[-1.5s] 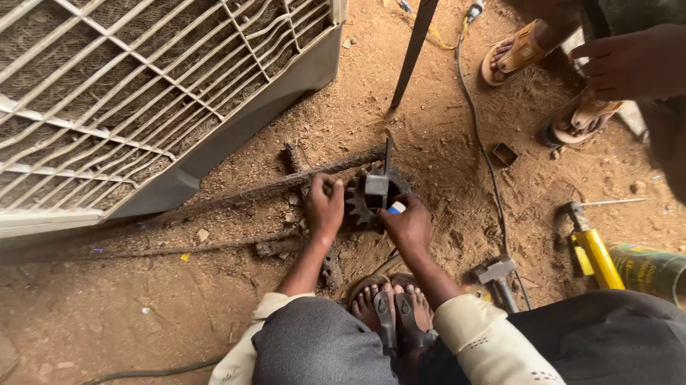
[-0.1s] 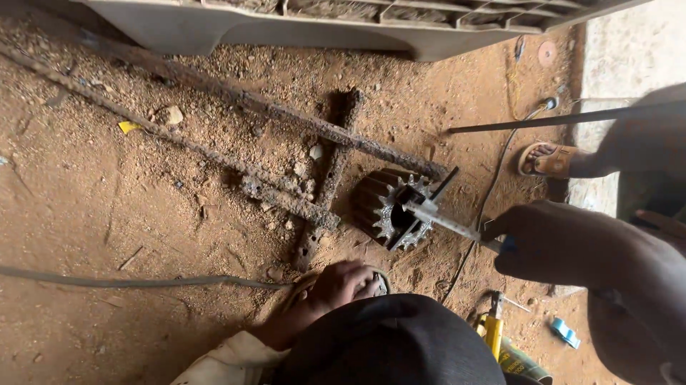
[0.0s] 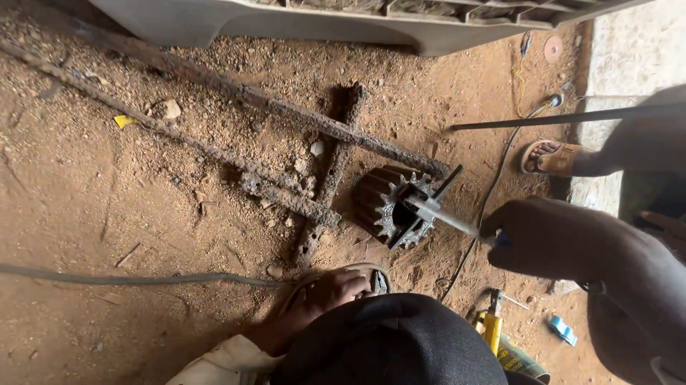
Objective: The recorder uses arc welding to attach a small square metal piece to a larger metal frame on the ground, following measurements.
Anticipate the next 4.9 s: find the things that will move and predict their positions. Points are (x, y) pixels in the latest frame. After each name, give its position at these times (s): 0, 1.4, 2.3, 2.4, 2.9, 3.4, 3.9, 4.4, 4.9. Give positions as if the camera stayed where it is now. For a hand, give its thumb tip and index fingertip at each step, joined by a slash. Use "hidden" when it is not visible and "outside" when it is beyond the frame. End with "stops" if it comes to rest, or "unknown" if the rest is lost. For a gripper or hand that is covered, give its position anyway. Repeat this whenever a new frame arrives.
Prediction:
square metal tube piece with crossbar: (422, 206) (433, 217) (444, 211) (447, 203) (531, 217) outside outside outside outside
blue and white tape measure: (501, 242) (548, 346) (494, 338) (493, 337) (588, 263) outside hidden hidden hidden
left hand: (372, 293)/(363, 291) (442, 181)/(455, 180) (428, 188)/(411, 176) (420, 181)/(403, 176) (477, 194)/(440, 197) (654, 355)/(550, 360) outside outside outside
right hand: (497, 256)/(484, 246) (547, 353)/(540, 334) (527, 355)/(513, 330) (530, 357)/(516, 329) (668, 338)/(641, 289) unknown

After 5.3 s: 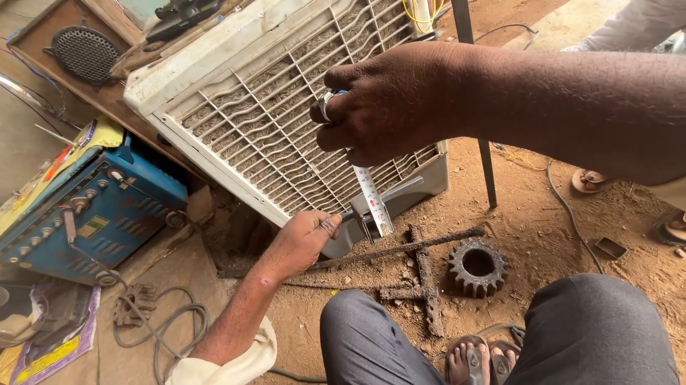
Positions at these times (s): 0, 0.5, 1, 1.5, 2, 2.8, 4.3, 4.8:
square metal tube piece with crossbar: (368, 211) (371, 212) (415, 220) (433, 241) (426, 247) (426, 248) (424, 255) (423, 254)
blue and white tape measure: (336, 99) (412, 108) (468, 231) (500, 300) stops
left hand: (337, 218)/(331, 243) (344, 220)/(347, 230) (392, 221)/(393, 224) (414, 246)/(414, 245) (411, 250)/(404, 247) (436, 290)/(431, 277) (411, 265)/(410, 259) (410, 265)/(410, 259)
right hand: (388, 132)/(386, 132) (455, 122)/(397, 141) (494, 259)/(496, 237) (462, 221)/(458, 226) (451, 231)/(451, 227) (458, 242)/(456, 235) (450, 264)/(436, 250) (454, 269)/(448, 264)

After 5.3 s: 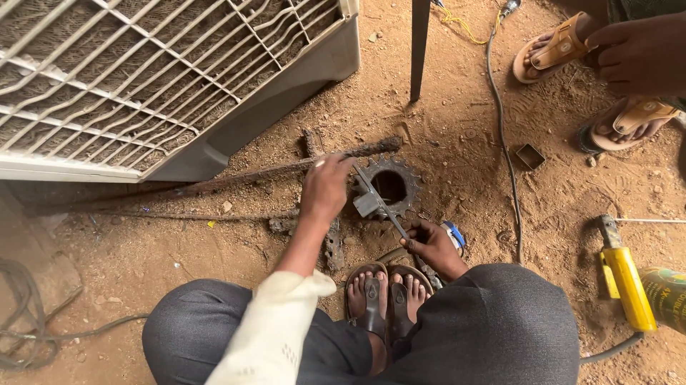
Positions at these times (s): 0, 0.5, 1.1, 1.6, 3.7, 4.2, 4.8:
square metal tube piece with crossbar: (369, 202) (373, 199) (368, 198) (372, 190) (375, 177) (370, 186) (395, 186)
green-handled pliers: (431, 275) (431, 275) (431, 275) (464, 281) (407, 221) (400, 227) (382, 268)
left hand: (334, 169)/(341, 156) (331, 198)/(338, 182) (335, 203)/(337, 194) (339, 205)/(346, 188) (334, 194)/(334, 187) (426, 217)/(435, 230) (396, 263)/(391, 271)
right hand: (403, 244)/(403, 230) (423, 198)/(421, 187) (510, 268)/(510, 258) (486, 327)/(492, 309) (413, 245)/(413, 240) (413, 265)/(411, 242) (438, 226)/(437, 208)

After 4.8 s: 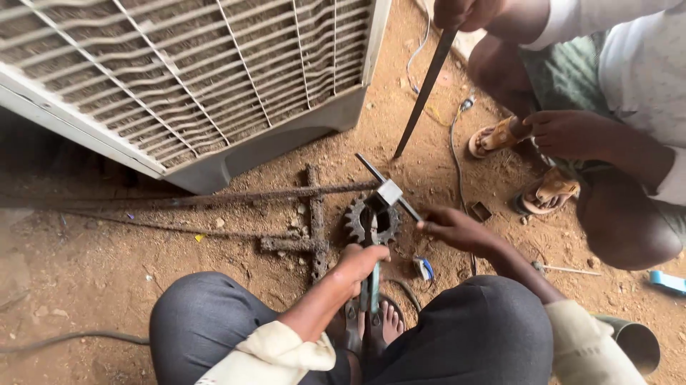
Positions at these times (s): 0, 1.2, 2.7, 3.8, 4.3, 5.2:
square metal tube piece with crossbar: (389, 192) (401, 228) (412, 237) (352, 218) (317, 226) (286, 234)
green-handled pliers: (373, 262) (357, 228) (319, 183) (303, 228) (296, 254) (292, 265)
left hand: (387, 256)/(381, 265) (359, 226)/(352, 229) (348, 175)/(329, 187) (286, 242)/(290, 233) (298, 262)/(297, 252) (421, 246)/(420, 244)
right hand: (423, 223)/(419, 213) (468, 200)/(454, 194) (365, 224)/(367, 210) (384, 185)/(377, 164) (436, 211)/(429, 200) (574, 298)/(575, 303)

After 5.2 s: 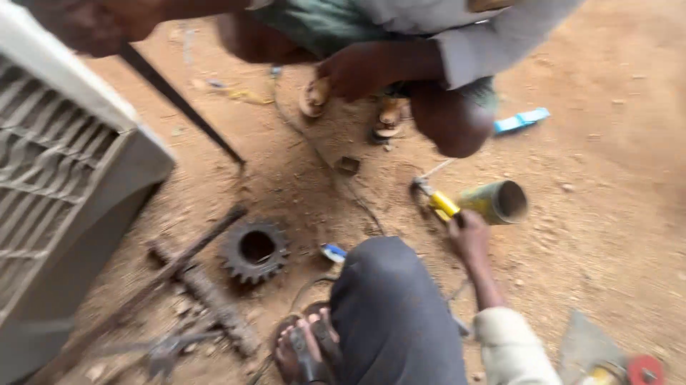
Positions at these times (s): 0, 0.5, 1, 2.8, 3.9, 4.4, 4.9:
square metal tube piece with crossbar: (166, 351) (192, 329) (177, 352) hidden (165, 348) stops
green-handled pliers: (191, 375) outside outside hidden (165, 381) stops
yellow welding electrode holder with rod: (443, 205) (434, 209) (420, 216) (268, 335) (243, 366) (239, 369) (238, 369)
left hand: (314, 253)/(314, 250) outside (162, 378)/outside outside (147, 372)/(180, 370) stops

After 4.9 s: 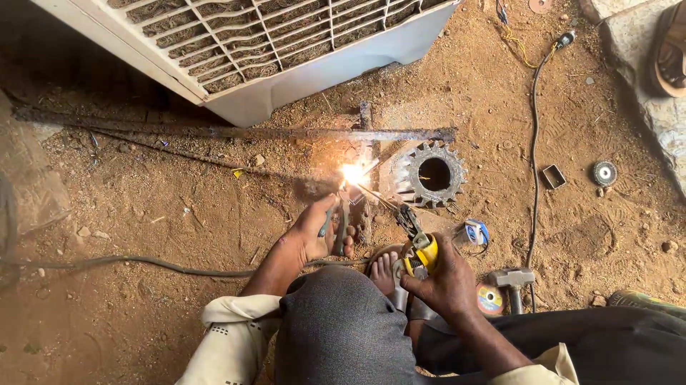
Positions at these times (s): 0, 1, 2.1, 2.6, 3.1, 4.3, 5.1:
square metal tube piece with crossbar: (355, 187) (352, 193) (351, 192) (348, 189) (348, 189) (333, 200) (338, 207)
green-handled pliers: (339, 214) (337, 215) (330, 225) (338, 223) (336, 212) (322, 228) (304, 214)
yellow welding electrode holder with rod: (422, 250) (428, 247) (439, 239) stops
left hand: (333, 194)/(354, 214) (335, 200)/(347, 216) (326, 232)/(339, 227) (337, 224)/(349, 228) (338, 209)/(342, 215) (313, 239)/(322, 240) (294, 200)/(307, 213)
right hand: (404, 276)/(427, 239) (409, 268)/(435, 234) (418, 258)/(443, 229) (418, 259)/(442, 228) (417, 256)/(440, 226) (418, 254)/(443, 225) (423, 254)/(442, 225)

